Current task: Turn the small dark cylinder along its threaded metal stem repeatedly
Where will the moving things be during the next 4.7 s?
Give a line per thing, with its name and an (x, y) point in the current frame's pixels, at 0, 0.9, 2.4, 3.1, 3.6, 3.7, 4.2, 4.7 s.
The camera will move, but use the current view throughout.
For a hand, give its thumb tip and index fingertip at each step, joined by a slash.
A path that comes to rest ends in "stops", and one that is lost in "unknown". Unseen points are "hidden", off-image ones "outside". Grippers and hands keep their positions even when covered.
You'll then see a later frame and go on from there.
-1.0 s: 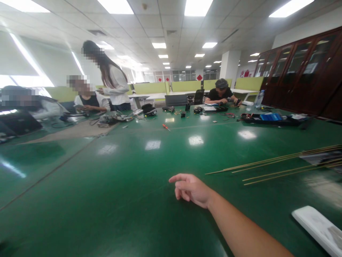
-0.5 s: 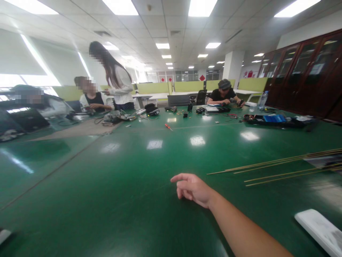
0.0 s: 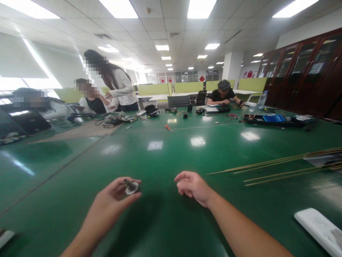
small dark cylinder on threaded metal stem: (132, 187) (174, 184) stops
left hand: (148, 190)/(142, 183) (176, 189)/(175, 183) stops

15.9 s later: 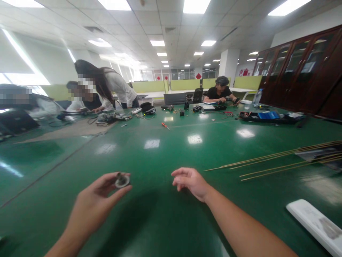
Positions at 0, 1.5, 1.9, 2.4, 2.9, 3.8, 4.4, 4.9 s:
small dark cylinder on threaded metal stem: (122, 181) (166, 187) stops
left hand: (137, 186)/(133, 175) (167, 192)/(167, 183) (168, 191)/(168, 182) (168, 191)/(167, 182) (167, 191)/(166, 182) stops
right hand: (174, 183)/(172, 177) (172, 183)/(174, 191) (172, 188)/(171, 188) (173, 188)/(172, 187) stops

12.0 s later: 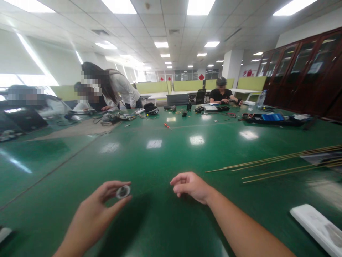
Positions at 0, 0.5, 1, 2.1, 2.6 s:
right hand: (172, 192)/(171, 185) (175, 197)/(172, 186) (174, 197)/(172, 191) (174, 194)/(174, 192) (174, 193)/(175, 191)

